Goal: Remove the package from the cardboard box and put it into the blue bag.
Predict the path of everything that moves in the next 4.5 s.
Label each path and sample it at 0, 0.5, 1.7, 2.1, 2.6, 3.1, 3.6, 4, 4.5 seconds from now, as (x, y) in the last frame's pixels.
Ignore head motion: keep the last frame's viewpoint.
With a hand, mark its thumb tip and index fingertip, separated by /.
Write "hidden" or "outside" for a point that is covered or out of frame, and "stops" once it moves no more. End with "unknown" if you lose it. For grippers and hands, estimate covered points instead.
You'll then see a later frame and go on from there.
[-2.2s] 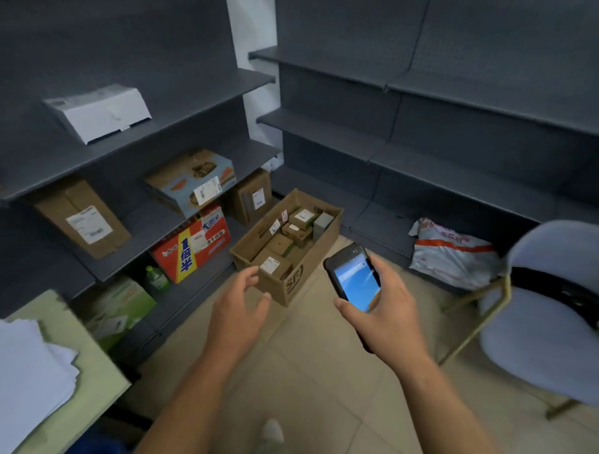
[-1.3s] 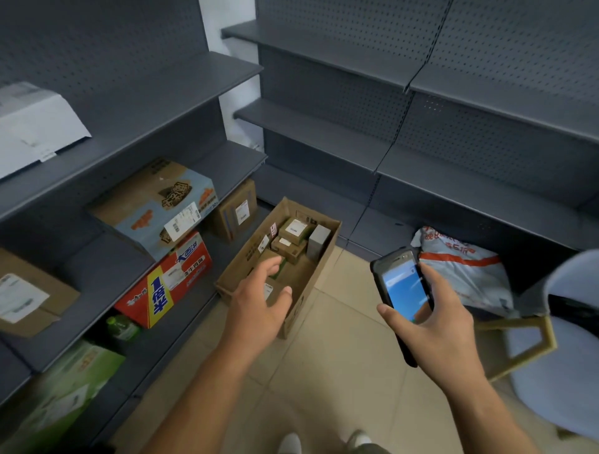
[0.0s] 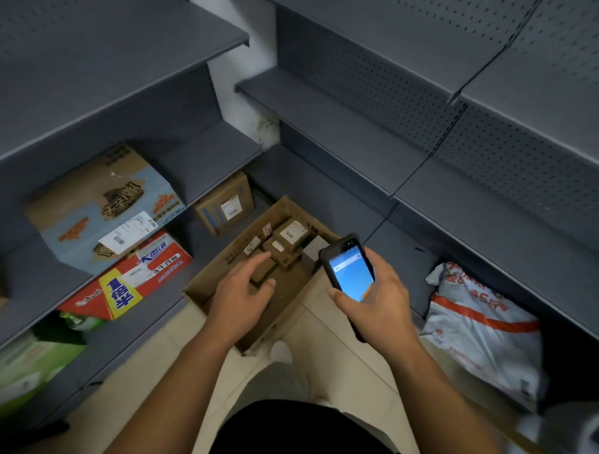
black handheld scanner: (351, 274) (338, 229) (352, 246) (357, 251) (348, 227) (349, 174) (360, 152) (347, 152) (320, 101)
grey product box with label: (314, 253) (314, 253) (318, 249) (312, 247) (295, 223) (277, 150) (254, 85) (227, 73) (191, 58)
left hand: (272, 278)/(270, 249) (269, 218)/(268, 191) (321, 260)/(312, 241) (316, 256)/(306, 241) (293, 223)/(280, 210) (262, 138)/(248, 116) (231, 63)/(203, 31) (200, 40)/(167, 6) (144, 19)/outside
right hand: (328, 292)/(361, 248) (313, 243)/(345, 209) (344, 252)/(357, 239) (349, 256)/(361, 244) (338, 237)/(351, 220) (343, 190)/(352, 161) (355, 169)/(363, 133) (340, 172)/(351, 131) (302, 115)/(320, 76)

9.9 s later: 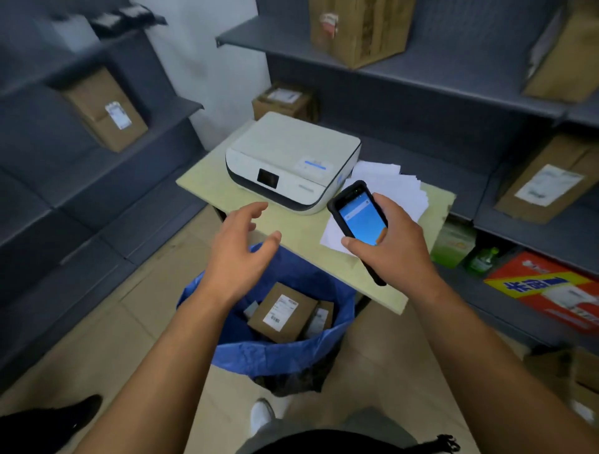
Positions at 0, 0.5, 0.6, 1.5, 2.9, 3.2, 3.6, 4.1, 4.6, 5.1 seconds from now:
black handheld scanner: (361, 220) (492, 276) (536, 329) outside hidden hidden outside outside outside outside
left hand: (275, 233)/(267, 205) (347, 242)/(346, 200) (376, 262)/(384, 215) outside outside outside outside outside outside outside
right hand: (344, 239)/(370, 195) (453, 293)/(519, 237) (494, 343)/(583, 283) outside unknown

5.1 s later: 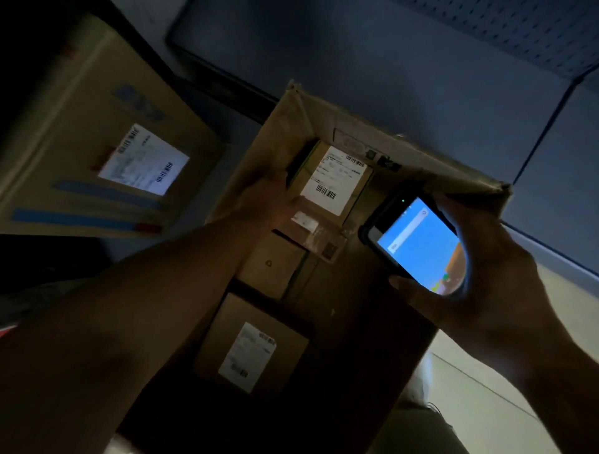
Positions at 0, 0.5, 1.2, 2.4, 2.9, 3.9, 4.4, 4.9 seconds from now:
small brown parcel with green tape: (330, 182) (336, 184) (350, 190) (291, 125) hidden hidden hidden hidden
left hand: (302, 196)/(284, 180) (318, 206)/(301, 167) (347, 209)/(313, 171) (205, 168)/(170, 57) unknown
right hand: (392, 295)/(428, 201) (387, 286)/(416, 211) (398, 296)/(430, 219) unknown

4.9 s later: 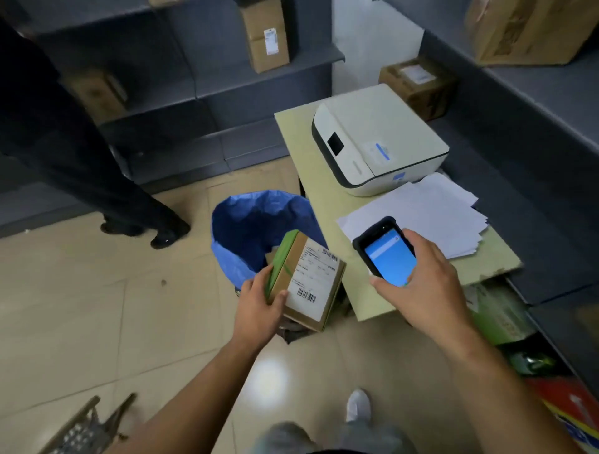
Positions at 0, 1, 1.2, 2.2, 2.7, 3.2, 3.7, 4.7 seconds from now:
black handheld scanner: (388, 256) (326, 217) (328, 211) (369, 308) outside outside outside outside
small brown parcel with green tape: (306, 280) (291, 239) (289, 252) hidden hidden hidden hidden hidden
left hand: (283, 288)/(268, 264) (276, 253)/(280, 232) (278, 247)/(282, 226) (330, 276)/(344, 242) outside outside outside outside
right hand: (371, 280)/(403, 232) (307, 230)/(335, 207) (308, 224)/(339, 201) (336, 316)/(393, 294) outside outside outside outside

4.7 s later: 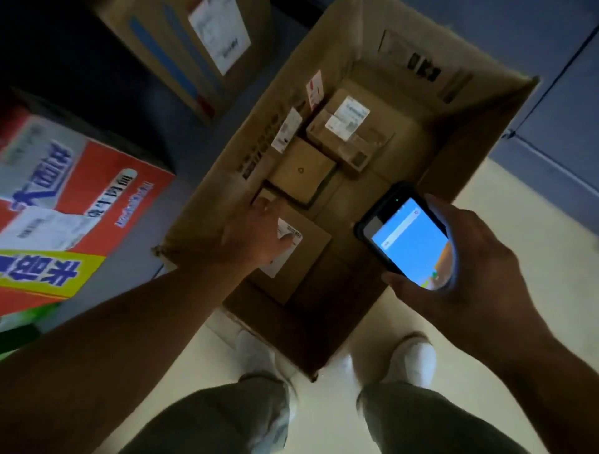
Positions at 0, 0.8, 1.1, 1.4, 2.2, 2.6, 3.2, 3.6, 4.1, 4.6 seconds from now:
black handheld scanner: (408, 241) (345, 192) (359, 200) (366, 202) (375, 206) (386, 204) (402, 210) (394, 209) (389, 206) (436, 209)
flat brown parcel with white label: (284, 247) (283, 251) (296, 261) (306, 267) (302, 259) (297, 196) (283, 139) (274, 129) (268, 136) (269, 66)
left hand: (293, 236)/(284, 201) (291, 232)/(276, 194) (298, 234)/(281, 204) (309, 241)/(296, 207) (303, 231)/(310, 190) (274, 171)/(250, 115) (245, 131)/(178, 82) (237, 127)/(165, 78) (236, 131)/(164, 80) (214, 65)/outside
right hand: (389, 290)/(418, 207) (339, 229)/(343, 162) (353, 239)/(355, 172) (360, 245)/(363, 177) (371, 246)/(374, 177) (375, 244)/(388, 168) (385, 242)/(409, 177) (379, 235)/(404, 175) (374, 238)/(396, 175) (400, 261)/(459, 164)

